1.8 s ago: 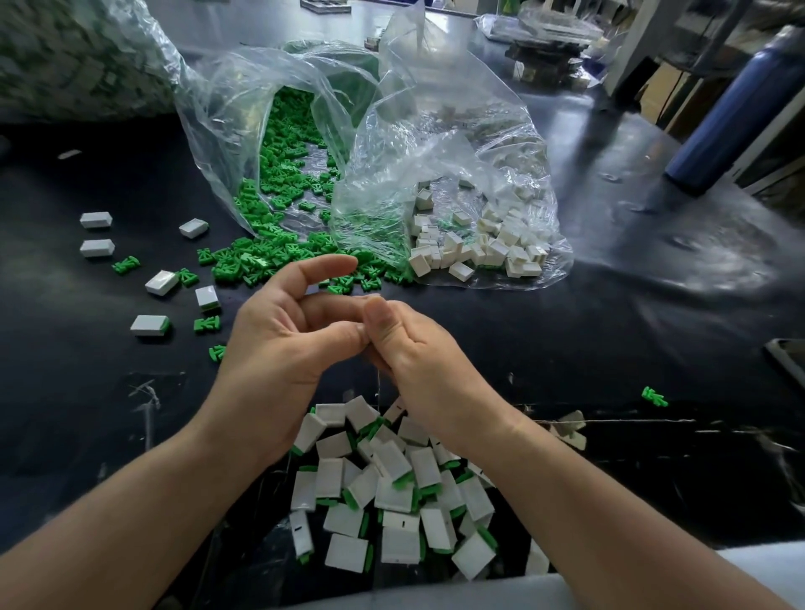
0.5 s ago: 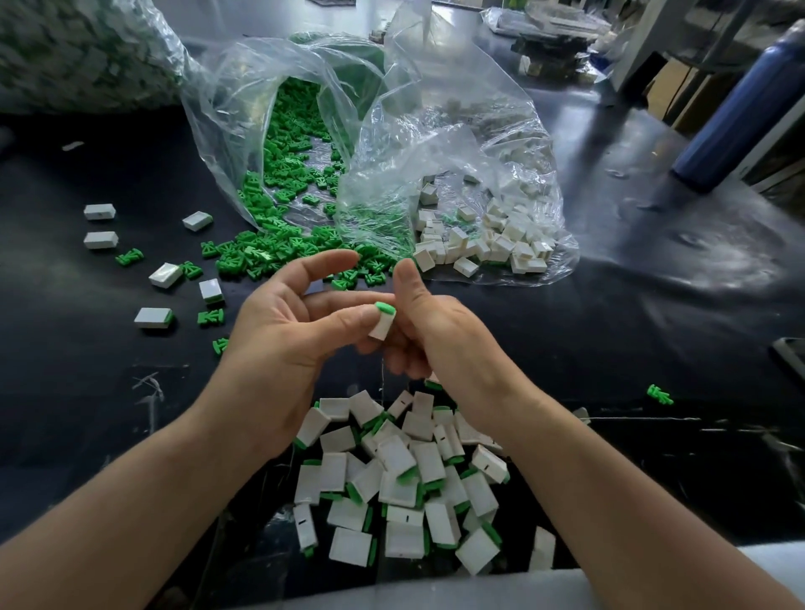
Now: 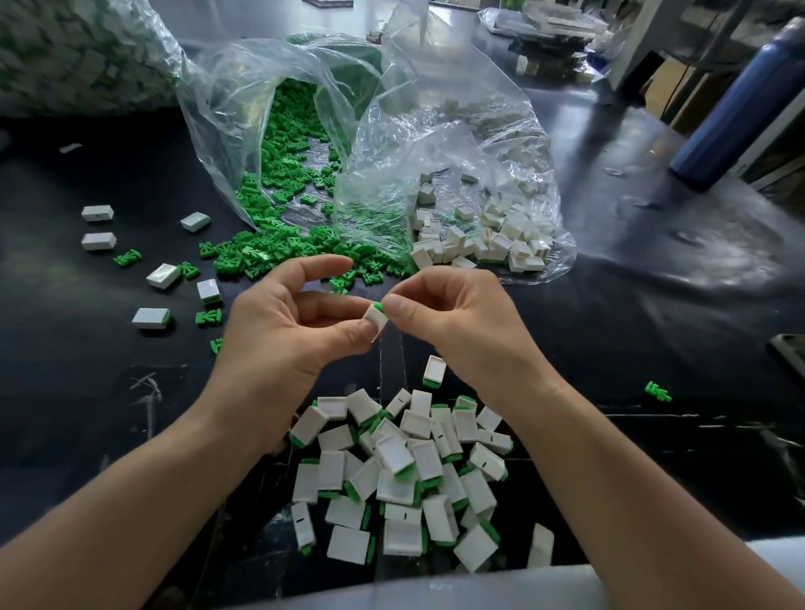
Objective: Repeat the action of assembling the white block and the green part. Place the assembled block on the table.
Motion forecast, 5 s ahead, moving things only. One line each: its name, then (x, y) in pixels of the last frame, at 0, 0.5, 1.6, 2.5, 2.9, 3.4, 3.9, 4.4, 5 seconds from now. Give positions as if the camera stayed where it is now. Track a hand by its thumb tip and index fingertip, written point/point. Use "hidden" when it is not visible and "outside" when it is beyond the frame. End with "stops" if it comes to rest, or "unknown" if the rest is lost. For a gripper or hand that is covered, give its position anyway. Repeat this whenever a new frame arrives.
white block with green cap: (375, 321) (373, 326) (431, 467) stops
white block: (463, 263) hidden (402, 281) (338, 304) (327, 299) (345, 309) (358, 312) (367, 318) (366, 320)
green plastic clip: hidden hidden hidden hidden hidden (414, 304) (396, 292) (375, 312) (377, 313)
left hand: (383, 325)/(361, 262) (384, 334)/(367, 270) (365, 312)/(362, 288) (351, 304)/(348, 288) (340, 301)/(345, 281) (358, 312)/(358, 297) (369, 318)/(370, 300) (381, 323)/(377, 306) (377, 323)/(369, 287)
right hand: (374, 296)/(378, 310) (385, 286)/(390, 310) (398, 279)/(406, 276) (345, 312)/(352, 258) (388, 287)/(378, 259) (411, 305)/(401, 285) (396, 289)/(379, 272) (371, 304)/(360, 299) (379, 300)/(384, 324)

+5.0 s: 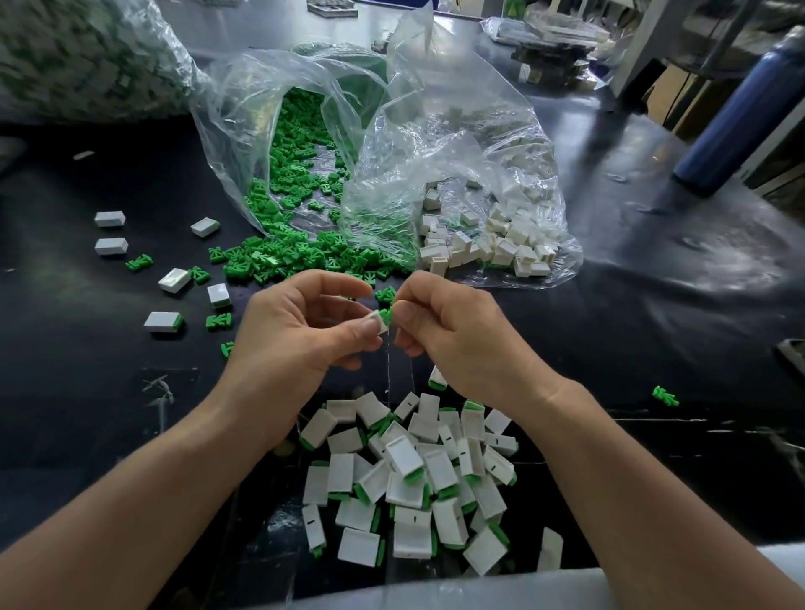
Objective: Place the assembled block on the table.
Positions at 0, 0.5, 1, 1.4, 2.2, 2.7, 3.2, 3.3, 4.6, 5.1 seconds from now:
white block: (376, 323) (379, 330) (371, 329) (374, 350) (388, 324) (388, 323) (384, 316) (382, 314) hidden (393, 327)
green plastic clip: (386, 317) (388, 330) (379, 329) (383, 349) (400, 321) (398, 322) (392, 312) (389, 309) hidden (396, 309)
left hand: (386, 327)/(378, 292) (390, 337)/(381, 298) (381, 337)/(372, 292) (389, 363)/(390, 305) (394, 335)/(388, 281) (392, 337)/(388, 282) (403, 337)/(384, 269) (398, 334)/(385, 269) (379, 325)/(400, 285) (406, 321)/(398, 274)
right hand: (387, 305)/(393, 328) (386, 319)/(396, 350) (380, 317)/(398, 350) (382, 340)/(402, 359) (391, 270)/(360, 357) (386, 274)/(372, 338) (391, 264)/(367, 339) (383, 274)/(362, 342) (366, 282)/(364, 341) (393, 258)/(377, 349)

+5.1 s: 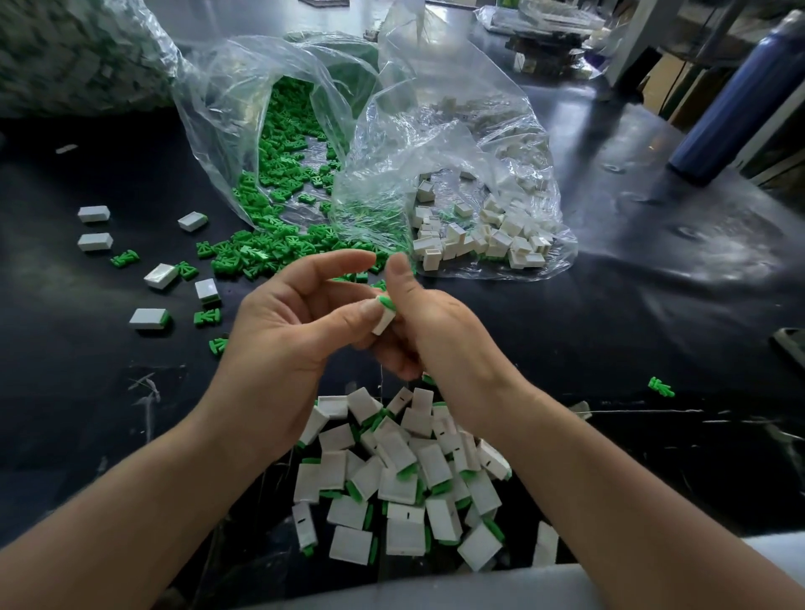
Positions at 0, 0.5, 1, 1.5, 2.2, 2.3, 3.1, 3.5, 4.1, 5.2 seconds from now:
white block: (382, 319) (377, 322) (376, 321) (372, 322) (398, 473) stops
green plastic clip: (386, 302) (382, 313) (380, 311) (380, 314) (412, 491) stops
white block: (431, 259) (431, 259) (431, 259) (431, 259) (431, 259) (431, 259) (371, 306) (357, 308) (355, 316) (366, 313)
left hand: (396, 314)/(388, 266) (384, 321)/(371, 269) (383, 322)/(371, 273) (380, 319)/(367, 276) (408, 333)/(413, 318) (383, 312)/(390, 305) (373, 328)/(368, 283) (378, 317)/(364, 300) (359, 327)/(365, 301) (377, 320)/(376, 303)
right hand: (383, 249)/(368, 343) (373, 295)/(371, 304) (370, 308)/(378, 316) (394, 280)/(394, 303) (426, 276)/(422, 266) (433, 271)/(435, 231) (365, 295)/(371, 290) (354, 284)/(363, 305) (386, 316)/(378, 300) (372, 300)/(370, 312)

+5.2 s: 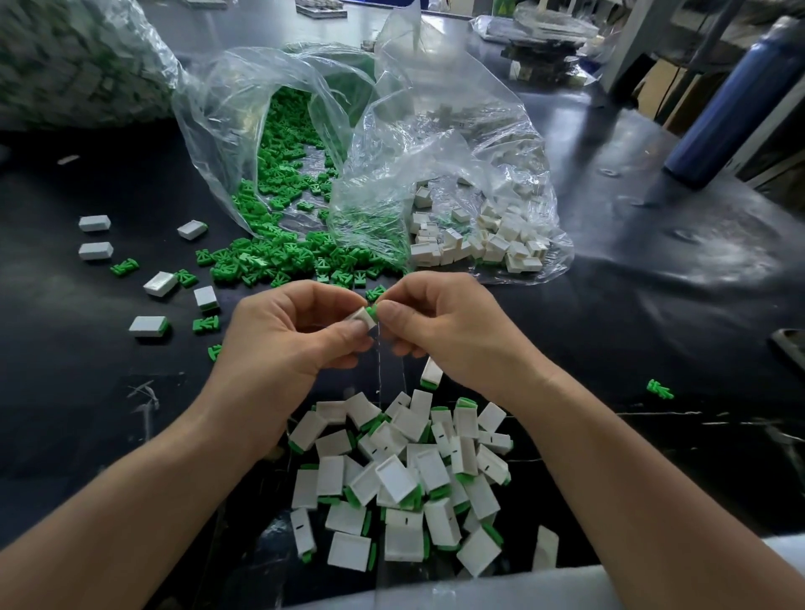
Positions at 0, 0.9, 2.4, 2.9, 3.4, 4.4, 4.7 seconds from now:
white block: (362, 318) (363, 350) (369, 312) (366, 333) (370, 331) (378, 327) (371, 319)
green plastic clip: (371, 312) (373, 348) (378, 304) (370, 319) (373, 317) (380, 313) (375, 302)
left hand: (374, 325)/(374, 308) (377, 359)/(386, 289) (386, 324)/(376, 260) (365, 321)/(378, 271) (387, 325)/(370, 261) (389, 325)/(371, 259) (372, 314)/(366, 261)
right hand: (369, 305)/(368, 318) (369, 341)/(386, 351) (370, 272)/(353, 340) (356, 276)/(351, 354) (358, 284)/(327, 322) (373, 258)/(368, 348) (387, 265)/(389, 302)

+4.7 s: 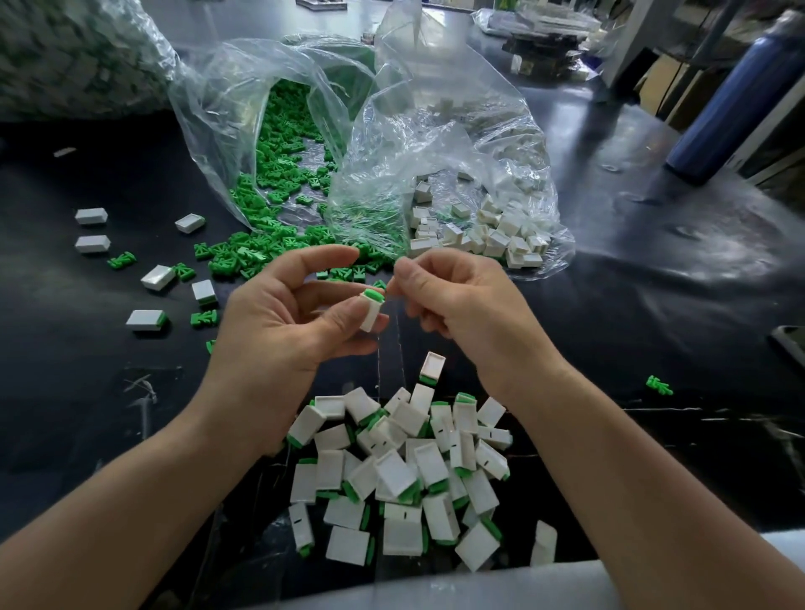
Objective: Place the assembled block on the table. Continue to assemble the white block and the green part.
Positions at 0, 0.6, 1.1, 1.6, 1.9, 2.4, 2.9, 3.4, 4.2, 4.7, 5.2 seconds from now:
white block: (370, 313) (370, 316) (418, 436) stops
green plastic clip: (374, 296) (376, 305) (437, 428) stops
white block: hidden hidden hidden (481, 271) (415, 278) (358, 327) (356, 324) (359, 315) (361, 311) (363, 321) (364, 347)
green plastic clip: (375, 287) (375, 287) (375, 287) (375, 287) (375, 287) (375, 287) (400, 309) (380, 292) (371, 304) stops
left hand: (371, 307)/(365, 254) (382, 323)/(368, 268) (384, 315)/(390, 304) (376, 309)/(384, 299) (361, 312)/(358, 275) (365, 332)/(371, 317) (369, 335)/(367, 317) (369, 324)/(362, 310) (368, 322)/(363, 307) (374, 331)/(362, 292) (378, 356)/(381, 296)
right hand: (386, 258)/(388, 296) (367, 294)/(374, 308) (475, 252)/(495, 201) (491, 267)/(482, 248) (421, 274)/(413, 251) (384, 288)/(372, 253) (394, 308)/(379, 281) (381, 289)/(374, 285) (367, 296)/(364, 307) (370, 308)/(387, 331) (366, 332)/(389, 349)

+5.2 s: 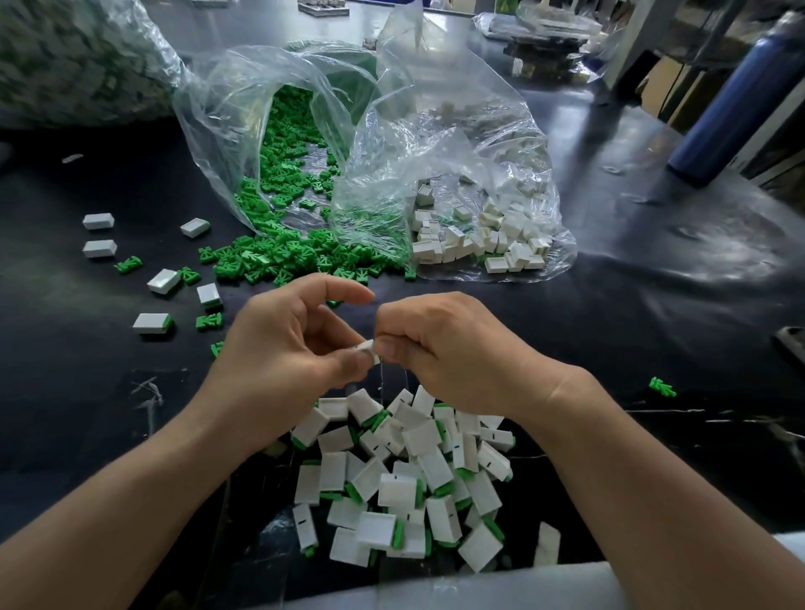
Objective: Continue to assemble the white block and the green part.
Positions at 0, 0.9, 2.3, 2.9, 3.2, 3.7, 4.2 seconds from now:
white block: (367, 350) (373, 308) (368, 328) (369, 329) (372, 328) (376, 326) (381, 324)
left hand: (381, 359)/(384, 299) (373, 321)/(370, 268) (365, 316)/(380, 276) (389, 327)/(368, 263) (372, 323)/(363, 258) (368, 328)/(363, 263) (372, 315)/(366, 261)
right hand: (369, 335)/(392, 351) (379, 258)/(355, 342) (348, 279)/(346, 340) (358, 278)/(353, 348) (355, 279)/(337, 340) (355, 279)/(360, 336) (393, 256)/(362, 359)

